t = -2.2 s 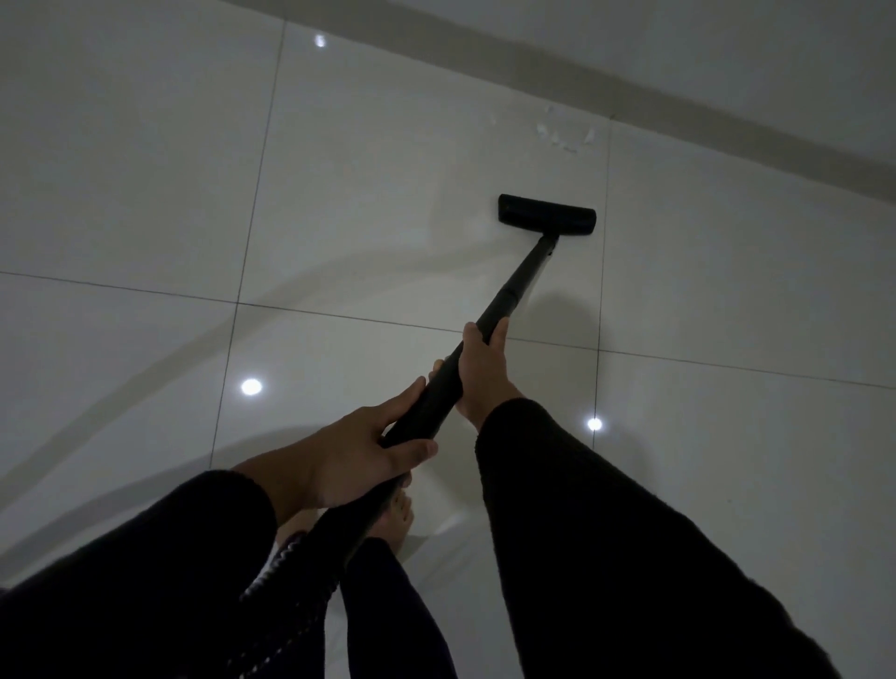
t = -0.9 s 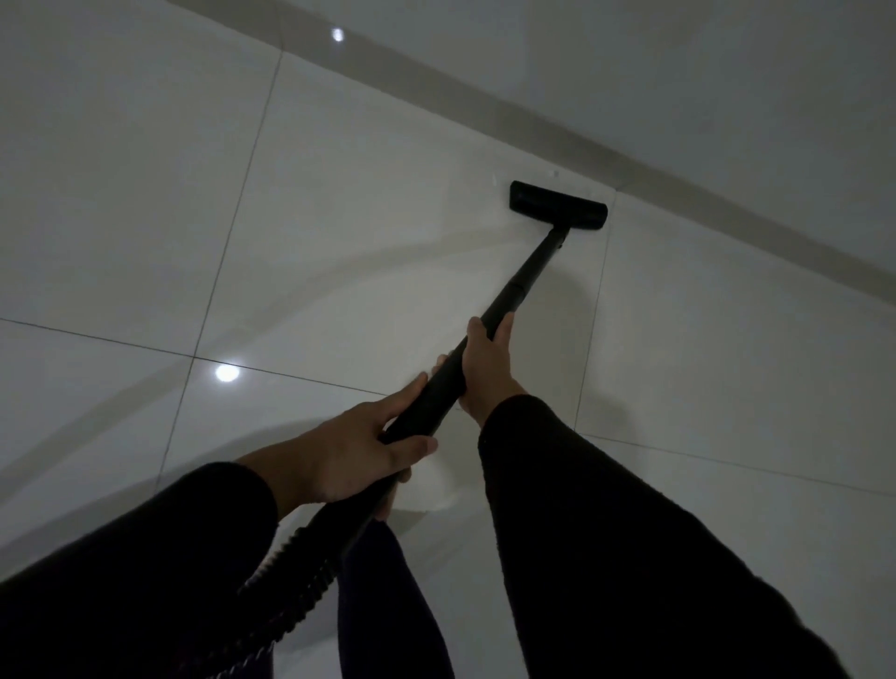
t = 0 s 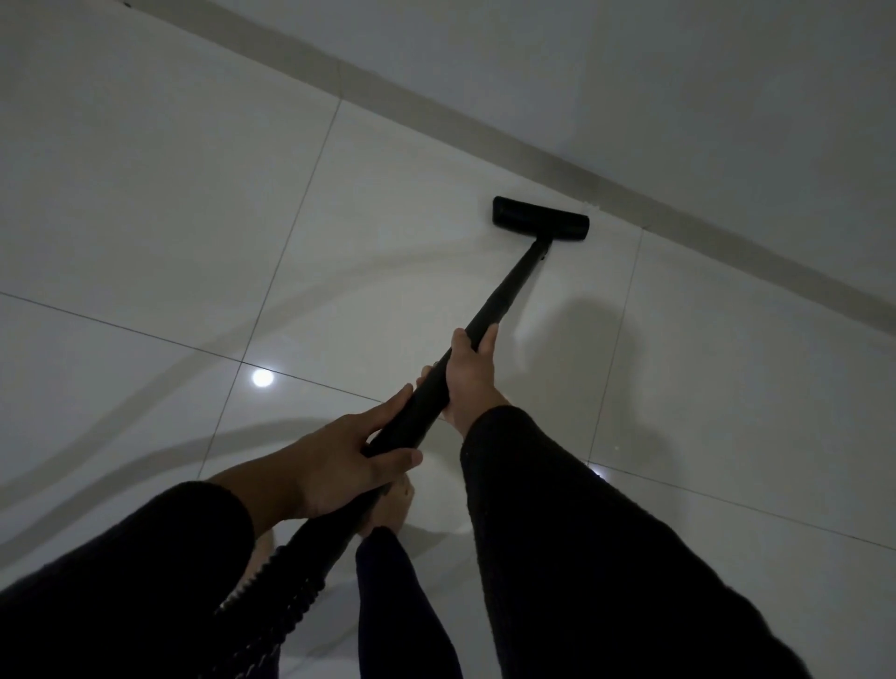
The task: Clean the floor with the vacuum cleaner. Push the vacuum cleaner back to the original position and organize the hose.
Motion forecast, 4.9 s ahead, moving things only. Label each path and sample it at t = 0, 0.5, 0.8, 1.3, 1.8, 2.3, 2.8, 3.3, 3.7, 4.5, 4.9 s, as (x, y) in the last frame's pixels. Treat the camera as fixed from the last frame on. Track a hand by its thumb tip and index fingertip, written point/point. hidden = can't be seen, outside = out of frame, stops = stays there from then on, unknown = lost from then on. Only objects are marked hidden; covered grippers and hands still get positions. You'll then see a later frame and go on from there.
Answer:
black vacuum wand with nozzle and hose: (469, 340) (507, 329) (498, 315) (448, 295) (393, 277) (237, 230) (108, 243) outside outside outside outside
left hand: (426, 448)/(418, 373) (469, 416)/(459, 352) (455, 394)/(448, 336) (386, 380)/(395, 313) (315, 351)/(334, 287) (92, 241)/(125, 195) outside outside unknown
right hand: (452, 333)/(487, 326) (493, 321)/(525, 315) (487, 306)/(519, 303) (444, 284)/(480, 284) (390, 266)/(435, 260) (214, 237)/(212, 208) (112, 262)/(38, 203) outside outside outside outside

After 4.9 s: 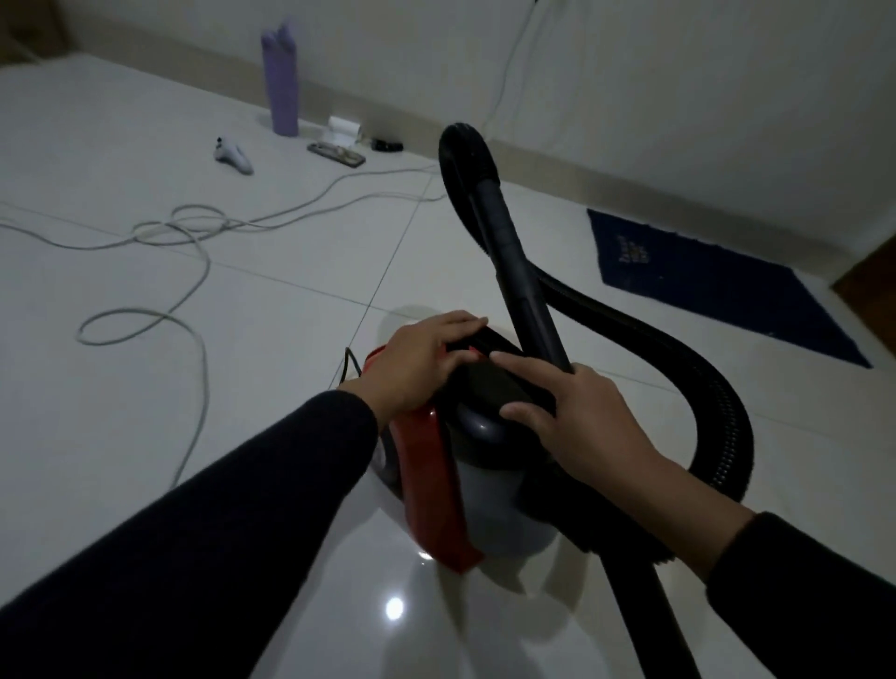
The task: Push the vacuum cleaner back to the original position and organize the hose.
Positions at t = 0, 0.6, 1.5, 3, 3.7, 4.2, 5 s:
black vacuum wand with nozzle and hose: (563, 392) (581, 370) (584, 378) (682, 373) outside outside outside
red canister vacuum cleaner: (465, 448) (465, 448) (465, 448) (491, 447) (864, 299) (782, 138) (723, 143)
left hand: (473, 350)/(484, 314) (465, 376)/(446, 327) (449, 371)/(436, 345) (557, 384)/(575, 360) outside outside (773, 62)/(775, 52)
right hand: (501, 399)/(489, 342) (528, 382)/(509, 333) (531, 387)/(512, 345) (624, 335)/(665, 258) outside outside (811, 10)/outside

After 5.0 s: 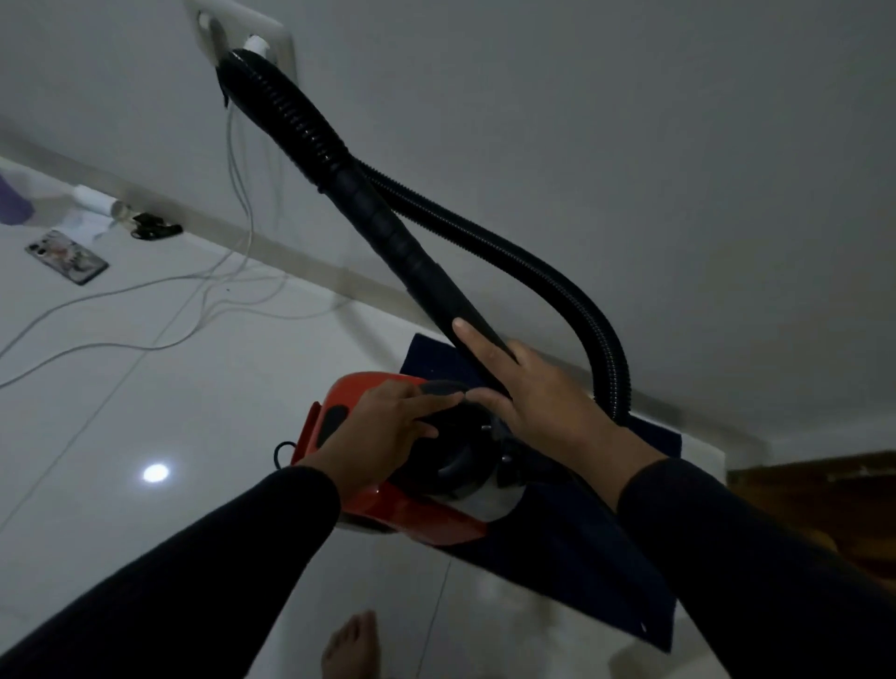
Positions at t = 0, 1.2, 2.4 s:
black vacuum wand with nozzle and hose: (500, 367) (471, 380) (465, 395)
red canister vacuum cleaner: (413, 459) (431, 421) (411, 435)
left hand: (431, 422)/(457, 389) (441, 385)/(442, 369) (403, 398)/(393, 379)
right hand: (464, 389)/(470, 314) (460, 398)/(451, 365) (446, 403)/(443, 358)

